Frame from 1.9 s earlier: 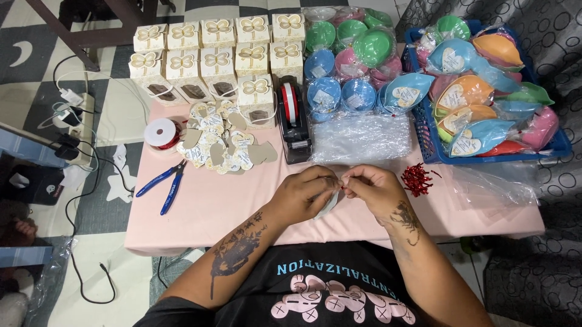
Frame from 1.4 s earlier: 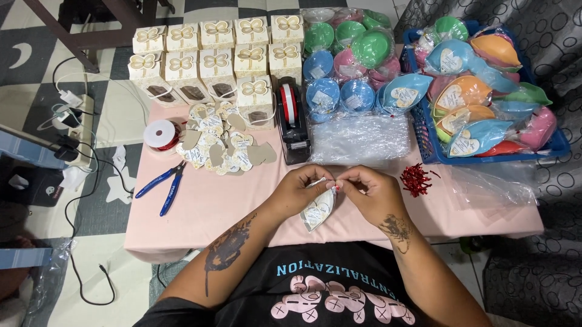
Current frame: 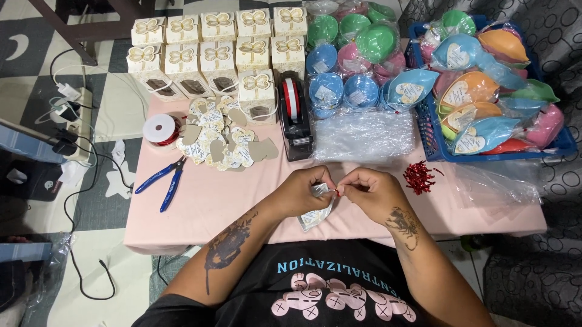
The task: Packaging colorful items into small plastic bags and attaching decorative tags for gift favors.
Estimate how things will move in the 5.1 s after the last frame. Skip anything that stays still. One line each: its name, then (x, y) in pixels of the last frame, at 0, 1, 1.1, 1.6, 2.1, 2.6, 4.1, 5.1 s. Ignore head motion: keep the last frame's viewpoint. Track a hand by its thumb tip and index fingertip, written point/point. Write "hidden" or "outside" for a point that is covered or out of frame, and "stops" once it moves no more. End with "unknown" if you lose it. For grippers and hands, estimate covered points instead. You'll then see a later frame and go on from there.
white leaf dish in clear bag: (316, 211) (310, 214) (310, 214) (305, 215) (304, 215) (304, 214) (318, 210) (310, 178)
left hand: (332, 196)/(333, 186) (328, 197)/(334, 188) (329, 198)/(333, 188) (332, 193)/(333, 186) (331, 193)/(333, 188) (331, 190)/(333, 186) (333, 192)/(330, 179) (308, 158)/(310, 152)
right hand: (344, 188)/(339, 185) (339, 190)/(334, 183) (339, 191)/(334, 185) (335, 187)/(330, 187) (336, 193)/(331, 192) (333, 191)/(331, 190) (339, 185)/(337, 181) (329, 199)/(328, 192)

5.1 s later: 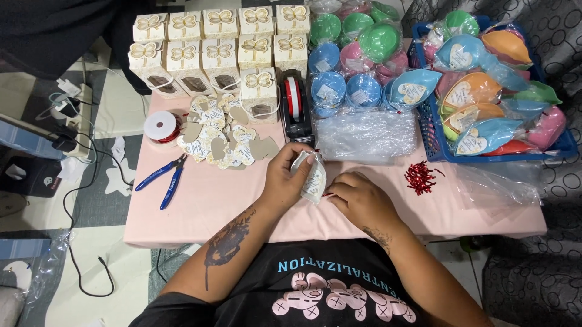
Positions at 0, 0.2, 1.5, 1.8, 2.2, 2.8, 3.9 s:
white leaf dish in clear bag: (312, 177) (314, 175) (491, 133) (543, 95) (531, 99) stops
orange leaf dish: (506, 45) (506, 45) (506, 45) (506, 45) (506, 45) (503, 46) (565, 10)
stack of pink leaf dishes: hidden hidden hidden hidden hidden (499, 57) (539, 25)
left hand: (311, 157)/(312, 151) (312, 160)/(313, 150) (341, 182)/(342, 179) (345, 182)/(348, 183) (348, 186)/(349, 189) (345, 179)/(343, 187) (351, 184)/(347, 190)
right hand: (331, 198)/(330, 192) (331, 194)/(333, 195) (516, 141)/(521, 120) (573, 94)/(581, 85) (542, 110)/(540, 85) (521, 34)/(536, 33) outside/(578, 12)

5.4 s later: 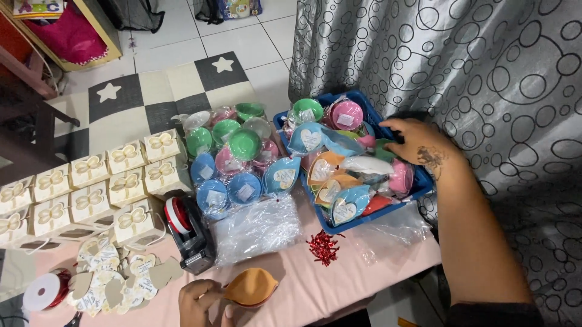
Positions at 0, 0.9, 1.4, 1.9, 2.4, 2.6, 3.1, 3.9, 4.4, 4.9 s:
white leaf dish in clear bag: (367, 165) (363, 133) (364, 139) (375, 115) (365, 147) (371, 149) (386, 140) (386, 149) (376, 144) (329, 158)
stack of pink and green leaf dishes: hidden hidden hidden hidden hidden hidden (313, 150) (317, 151) (307, 114) (239, 216)
bagged blue leaf dish with heart tag: (309, 138) (309, 138) (324, 136) (352, 101) (342, 131) (348, 131) (367, 124) (368, 130) (358, 130) (313, 133)
bagged blue leaf dish: (344, 144) (356, 150) (365, 117) (374, 88) (361, 120) (368, 117) (387, 109) (386, 118) (376, 115) (325, 135)
bagged orange leaf dish with heart tag: (325, 169) (325, 169) (325, 169) (325, 169) (329, 146) (336, 129) (352, 133) (353, 140) (346, 143) hidden
left hand: (229, 305)/(224, 290) (298, 141)/(298, 117) (307, 132)/(306, 115) (325, 156)/(321, 133) (318, 143)/(322, 128) (327, 136)/(330, 119) (307, 145)/(300, 134) (311, 143)/(318, 136) (303, 120)/(298, 98) (231, 208)/(223, 196)
right hand: (385, 146)/(378, 125) (364, 130)/(364, 121) (349, 127)/(354, 113) (364, 97)/(375, 74) (347, 135)/(348, 114) (353, 139)/(352, 111) (377, 126)/(377, 109) (377, 133)/(377, 113) (364, 130)/(371, 113) (313, 152)/(322, 112)

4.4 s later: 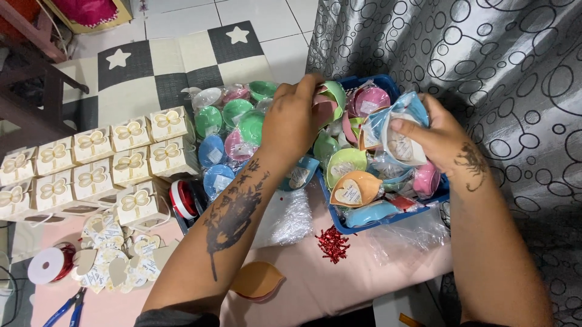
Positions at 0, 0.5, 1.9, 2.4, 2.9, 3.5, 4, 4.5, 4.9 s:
white leaf dish in clear bag: (403, 140) (348, 153) (307, 169) stops
orange leaf dish: (256, 279) (256, 279) (242, 283) (242, 289) (242, 289) (250, 279) (255, 274) (246, 285) (239, 295)
stack of pink leaf dishes: hidden (248, 302) (228, 303) (228, 293) stops
stack of pink and green leaf dishes: (328, 102) (215, 230) outside outside outside outside stops
bagged blue leaf dish with heart tag: (384, 123) (332, 125) (290, 130) stops
bagged blue leaf dish: (407, 108) (347, 128) (325, 140) stops
small clear plastic bag: hidden hidden hidden (252, 229) (237, 237) (188, 302) (181, 304) (169, 318) (172, 313)
left hand: (324, 108)/(321, 83) (239, 202)/(231, 186) (192, 298)/(158, 272) (193, 311)/(164, 285) outside/(165, 319) (162, 309)/(182, 286) (161, 312)/(187, 289) (152, 317)/(176, 304) (171, 317)/(183, 283)
right hand: (392, 125)/(401, 105) (332, 147)/(345, 101) (238, 304)/(233, 271) (263, 230)/(276, 224) (262, 239)/(262, 247) (263, 277)/(268, 265) (275, 259)/(279, 261) (264, 270)/(269, 274) (259, 279)/(262, 283)

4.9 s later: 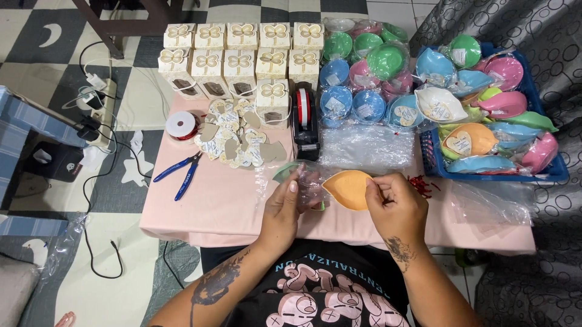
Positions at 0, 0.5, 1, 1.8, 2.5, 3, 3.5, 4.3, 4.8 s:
orange leaf dish: (348, 189) (327, 195) (310, 196) (322, 203) (323, 203) (328, 200) (323, 210) (320, 182) (323, 184)
small clear plastic bag: (291, 184) (292, 191) (296, 196) (325, 198) (330, 199) (334, 196) (326, 205) (328, 182) (329, 182)
heart-shaped paper tag: hidden hidden hidden hidden hidden (289, 149) (333, 195) (390, 169) (362, 178)
left hand: (294, 184)/(302, 166) (323, 194)/(324, 182) (329, 194)/(329, 189) (307, 192)/(314, 182) (275, 157)/(273, 153) (277, 154)/(281, 155) (322, 192)/(324, 185) (300, 180)/(309, 173) (304, 184)/(310, 173)
right hand: (370, 181)/(375, 184) (348, 182)/(346, 175) (334, 197)/(338, 187) (345, 191)/(343, 185) (356, 182)/(348, 180) (356, 183)/(358, 167) (341, 195)/(342, 188) (403, 167)/(401, 166) (374, 179)/(383, 171)

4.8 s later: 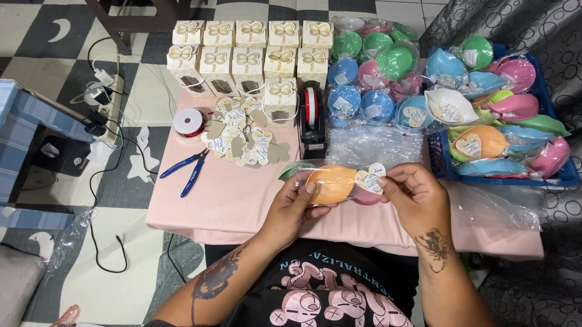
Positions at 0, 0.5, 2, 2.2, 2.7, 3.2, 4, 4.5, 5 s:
orange leaf dish: (330, 184) (333, 188) (336, 209) (337, 221) (340, 230) (335, 215) (325, 230) (318, 240) (316, 236)
small clear plastic bag: (336, 183) (338, 186) (342, 203) (344, 215) (340, 221) (333, 200) (333, 216) (332, 229) (331, 227)
heart-shaped paper tag: (370, 179) (361, 185) (336, 210) (336, 221) (341, 229) (336, 214) (324, 229) (318, 239) (316, 236)
left hand: (311, 183)/(317, 173) (317, 186)/(321, 175) (322, 210)/(330, 192) (310, 203)/(333, 195) (338, 204)/(346, 195) (325, 185)/(334, 186) (332, 203)/(332, 209) (332, 211)/(335, 217) (331, 208)/(336, 213)
right hand: (382, 181)/(391, 172) (380, 184)/(375, 176) (376, 190)/(369, 188) (374, 195)/(367, 193) (350, 195)/(344, 193) (346, 194)/(347, 186) (344, 203)/(343, 180) (347, 203)/(336, 200) (353, 203)/(340, 206)

